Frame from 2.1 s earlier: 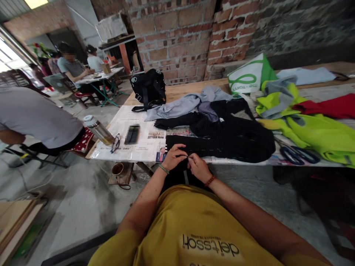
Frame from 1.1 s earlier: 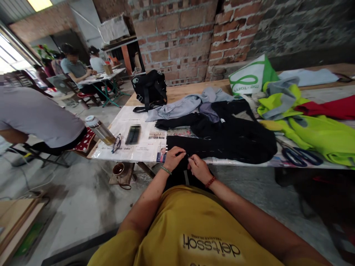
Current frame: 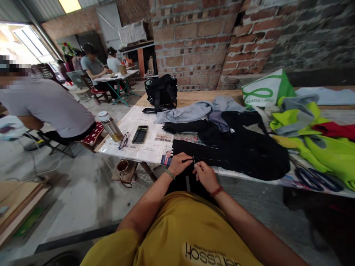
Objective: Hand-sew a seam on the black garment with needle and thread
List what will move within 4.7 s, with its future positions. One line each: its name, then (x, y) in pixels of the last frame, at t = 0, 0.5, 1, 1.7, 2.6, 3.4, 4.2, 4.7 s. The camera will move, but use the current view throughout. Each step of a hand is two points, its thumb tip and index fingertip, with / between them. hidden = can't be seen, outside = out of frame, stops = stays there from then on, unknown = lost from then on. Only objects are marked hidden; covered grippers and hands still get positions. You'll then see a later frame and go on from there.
sewing needle with thread: (194, 161) (211, 146) (194, 155) (192, 154) (193, 158) stops
right hand: (195, 164)/(195, 168) (211, 149)/(209, 148) (195, 153)/(195, 155) (192, 154)/(192, 154) (195, 158)/(192, 158) (194, 157)/(193, 159) (195, 156)/(195, 155) (194, 158)/(196, 156)

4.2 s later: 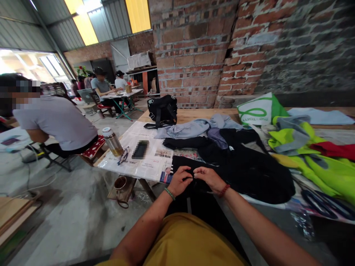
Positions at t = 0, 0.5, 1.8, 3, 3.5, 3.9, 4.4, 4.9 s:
sewing needle with thread: (194, 174) (193, 176) (194, 171) (197, 163) (197, 157) (205, 157) (219, 163) (226, 161)
black garment: (236, 164) (236, 167) (232, 165) (231, 166) (235, 164) (236, 164) (245, 166) (246, 163)
left hand: (191, 179)/(193, 178) (191, 179)/(193, 178) (193, 182)/(194, 182) (192, 180)/(193, 179) (191, 177)/(191, 173) (193, 180)/(193, 174) (182, 170)/(184, 170) (183, 181)/(186, 180)
right hand: (195, 174)/(194, 173) (194, 176)/(196, 173) (194, 171)/(195, 172) (196, 161)/(198, 161) (200, 166)/(195, 166) (206, 157)/(202, 155) (219, 164)/(217, 163) (226, 162)/(225, 162)

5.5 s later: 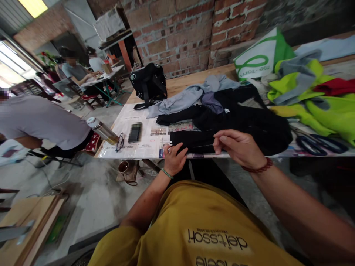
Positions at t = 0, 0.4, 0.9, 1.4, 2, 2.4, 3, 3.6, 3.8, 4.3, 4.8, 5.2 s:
sewing needle with thread: (217, 137) (214, 153) (218, 150) (216, 145) (218, 133) (216, 114) (219, 128) stops
black garment: (232, 124) (232, 124) (232, 124) (232, 124) (232, 124) (228, 124) (238, 123) (254, 120) (259, 120) (240, 122) (239, 106) (231, 99)
left hand: (185, 155)/(187, 149) (188, 156)/(187, 144) (176, 156)/(174, 152) (189, 165)/(191, 162) (198, 165)/(194, 157) (193, 149)/(190, 143) (186, 152)/(188, 149) (185, 149)/(187, 147) (187, 149)/(187, 147) (185, 148)/(187, 148) (196, 146)/(189, 145) (189, 144)/(191, 145)
right hand: (221, 138)/(217, 136) (219, 154)/(213, 154) (224, 152)/(216, 150) (219, 147)/(214, 145) (221, 135)/(216, 133) (220, 113)/(216, 114) (220, 128)/(219, 128) stops

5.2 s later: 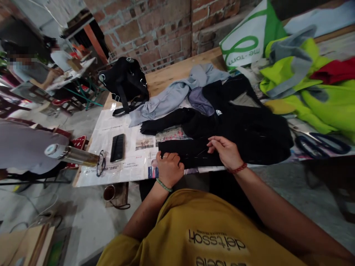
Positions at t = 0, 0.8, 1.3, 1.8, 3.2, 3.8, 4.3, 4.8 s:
sewing needle with thread: (210, 139) (224, 131) (230, 130) (225, 121) (178, 156) (170, 154) (172, 153) (172, 152)
black garment: (226, 129) (194, 130) (185, 136) (182, 138) (181, 144) (185, 143) (187, 143) (190, 141)
left hand: (179, 162)/(181, 162) (178, 166)/(175, 167) (173, 162)/(173, 166) (173, 157)/(172, 159) (174, 159)/(176, 158) stops
right hand: (212, 140)/(209, 139) (221, 132)/(220, 131) (226, 135)/(224, 130) (220, 126)/(220, 121) (183, 153)/(177, 158) (172, 154)/(166, 147) (169, 149)/(172, 152) (171, 150)/(177, 154)

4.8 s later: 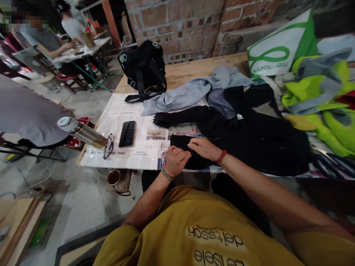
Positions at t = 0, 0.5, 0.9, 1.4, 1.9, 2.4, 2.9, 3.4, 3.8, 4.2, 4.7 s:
left hand: (190, 155)/(191, 155) (189, 152)/(190, 152) (196, 160)/(192, 154) (191, 155)/(192, 155) (192, 158)/(192, 160) (191, 156)/(191, 157) (189, 155)/(192, 153) (191, 156)/(192, 148) (185, 151)/(190, 148) (191, 158)/(193, 150) (192, 153)/(193, 153)

